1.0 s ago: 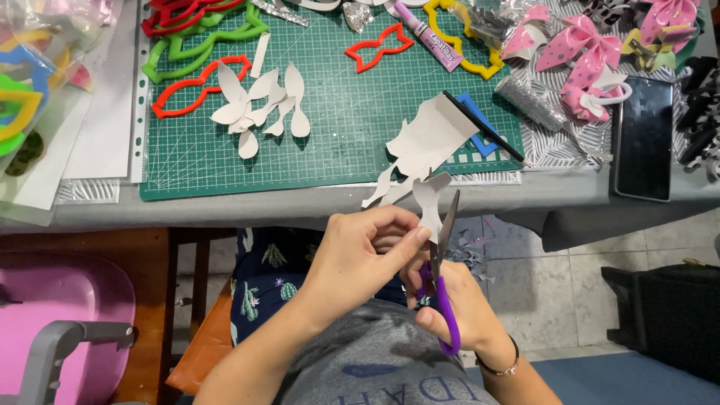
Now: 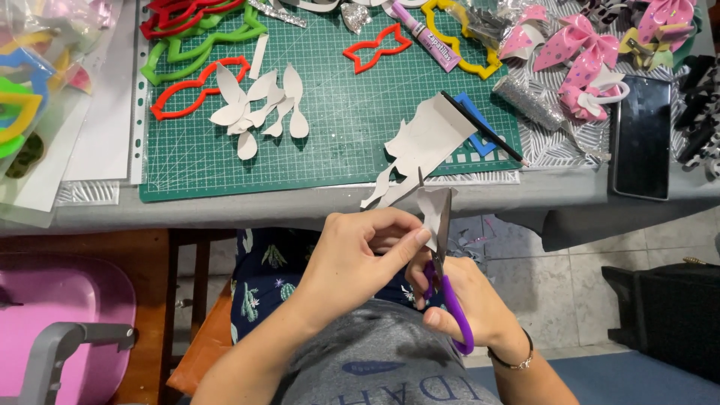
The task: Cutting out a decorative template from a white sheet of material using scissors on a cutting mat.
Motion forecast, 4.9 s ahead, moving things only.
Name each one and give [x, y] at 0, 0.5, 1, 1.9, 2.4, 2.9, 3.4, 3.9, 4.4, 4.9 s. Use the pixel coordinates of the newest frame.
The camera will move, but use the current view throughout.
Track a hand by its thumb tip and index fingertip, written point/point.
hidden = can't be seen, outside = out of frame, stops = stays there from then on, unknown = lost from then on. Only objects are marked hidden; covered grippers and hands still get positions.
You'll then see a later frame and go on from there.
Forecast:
small white template cutout: [432, 216] [429, 241] [437, 230] [434, 234] [429, 234] [430, 236] [433, 237] [438, 233] [437, 236] [436, 243]
left hand: [428, 236]/[429, 247] [424, 235]/[424, 246] [425, 242]/[426, 253] [424, 234]/[423, 239] [426, 236]/[422, 245] [427, 236]/[422, 245] [426, 220]/[419, 227] [429, 233]/[421, 234] [427, 232]/[422, 232] [433, 232]/[427, 239]
right hand: [429, 314]/[427, 297] [429, 316]/[441, 303] [433, 315]/[445, 302] [427, 316]/[440, 302] [413, 316]/[416, 296] [412, 306]/[424, 296] [414, 310]/[426, 299] [427, 318]/[419, 298] [419, 306]/[427, 305] [427, 313]/[416, 310]

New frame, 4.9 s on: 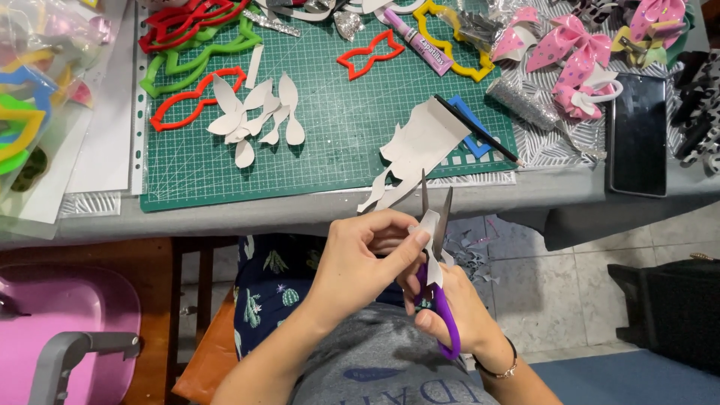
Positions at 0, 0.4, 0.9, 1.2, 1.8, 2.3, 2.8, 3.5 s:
purple-handled scissors: [433, 275] [438, 275] [440, 273] [442, 275] [450, 274] stops
small white template cutout: [431, 245] [431, 250] [432, 260] [429, 266] [431, 267] [415, 237] [409, 236] [407, 238]
left hand: [427, 235]/[422, 242] [427, 238]/[425, 243] [432, 243]/[426, 255] [429, 248]/[425, 256] [435, 249]/[429, 257] [436, 231]/[436, 244] [431, 233]/[424, 244] [432, 236]/[429, 247]
right hand: [423, 315]/[415, 313] [420, 313]/[430, 307] [428, 313]/[431, 308] [430, 319]/[432, 313] [434, 315]/[456, 311] [444, 326]/[448, 312] [444, 328]/[447, 307] [441, 326]/[450, 307]

